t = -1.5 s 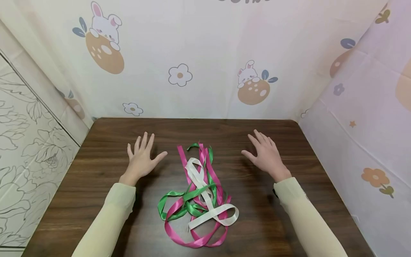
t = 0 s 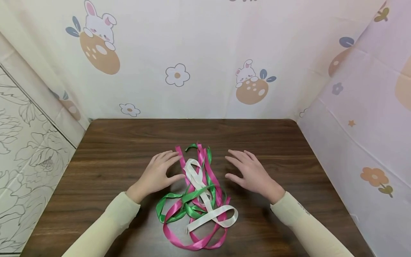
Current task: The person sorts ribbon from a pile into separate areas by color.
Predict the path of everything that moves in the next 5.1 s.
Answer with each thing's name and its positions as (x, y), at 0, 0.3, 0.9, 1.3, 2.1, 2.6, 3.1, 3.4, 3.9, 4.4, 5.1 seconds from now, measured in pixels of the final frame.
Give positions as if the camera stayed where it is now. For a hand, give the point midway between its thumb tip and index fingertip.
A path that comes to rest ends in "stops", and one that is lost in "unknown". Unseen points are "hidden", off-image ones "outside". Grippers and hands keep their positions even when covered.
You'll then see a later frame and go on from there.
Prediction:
green satin ribbon: (196, 193) (196, 193) (196, 193) (196, 193) (196, 193) (203, 190) (202, 186) (201, 181) (201, 175) (204, 170) (204, 166)
left hand: (188, 168) (193, 174) (203, 190) (205, 196) (205, 198) (204, 198) (199, 190) (197, 183) (193, 176) (187, 170) (179, 163)
right hand: (233, 168) (229, 172) (224, 183) (223, 187) (224, 189) (225, 188) (226, 187) (226, 185) (228, 180) (233, 175) (242, 172)

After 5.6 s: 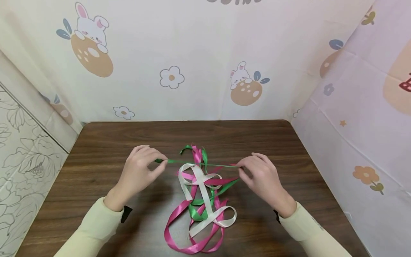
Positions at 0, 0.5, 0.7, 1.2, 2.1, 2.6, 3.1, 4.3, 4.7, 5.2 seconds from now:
green satin ribbon: (203, 164) (203, 160) (203, 158) (203, 155) (203, 150) (203, 143) (204, 137) (204, 127) stops
left hand: (171, 162) (164, 159) (162, 157) (155, 154) (145, 150) (142, 146) (142, 139) (145, 127) (144, 126) (147, 128)
right hand: (246, 169) (253, 165) (256, 163) (264, 159) (270, 152) (275, 145) (278, 135) (276, 126) (275, 126) (272, 128)

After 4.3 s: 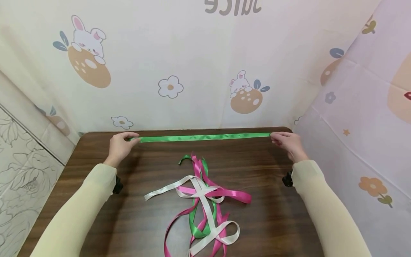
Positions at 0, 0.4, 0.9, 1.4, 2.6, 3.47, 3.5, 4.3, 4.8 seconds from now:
left hand: (144, 137) (143, 137) (146, 138) (146, 140) (143, 139) (149, 139) (150, 139) (173, 145) (184, 154)
right hand: (278, 135) (276, 135) (273, 137) (269, 137) (268, 138) (265, 136) (265, 136) (245, 141) (232, 146)

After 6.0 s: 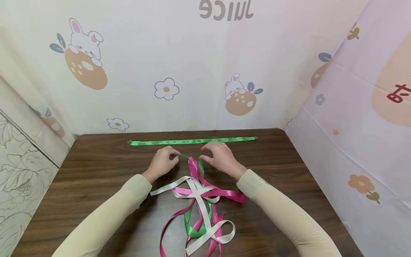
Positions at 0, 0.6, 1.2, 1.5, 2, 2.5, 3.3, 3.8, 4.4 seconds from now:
green satin ribbon: (193, 233) (193, 233) (193, 232) (193, 231) (196, 226) (201, 219) (223, 160) (219, 161) (215, 159)
left hand: (185, 157) (187, 152) (192, 150) (191, 147) (190, 143) (192, 143) (180, 138) (169, 135) (155, 133)
right hand: (207, 155) (201, 157) (196, 163) (198, 163) (208, 165) (220, 162) (234, 164) (243, 171) (251, 173)

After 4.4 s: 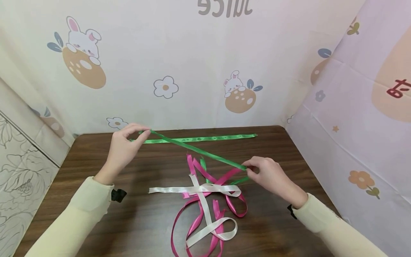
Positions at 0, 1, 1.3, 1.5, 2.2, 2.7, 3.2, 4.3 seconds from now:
green satin ribbon: (215, 157) (208, 153) (206, 152) (205, 152) (203, 148) (198, 145) stops
left hand: (155, 131) (130, 134) (125, 134) (123, 134) (117, 137) (116, 140) (121, 142) (131, 145)
right hand: (252, 170) (267, 165) (272, 164) (275, 163) (282, 155) (285, 147) (284, 141) (274, 140)

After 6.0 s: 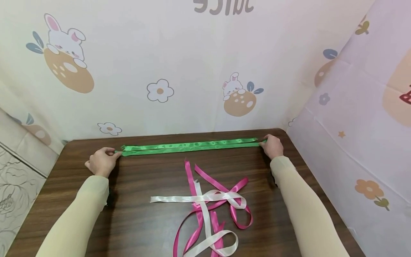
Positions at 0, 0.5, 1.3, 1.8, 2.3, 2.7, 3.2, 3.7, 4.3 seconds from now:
left hand: (121, 152) (117, 149) (139, 147) (156, 152) (174, 170) (184, 185) (188, 197) (186, 203) (186, 202)
right hand: (269, 141) (277, 141) (271, 137) (256, 147) (243, 167) (237, 180) (230, 194) (221, 204) (222, 201)

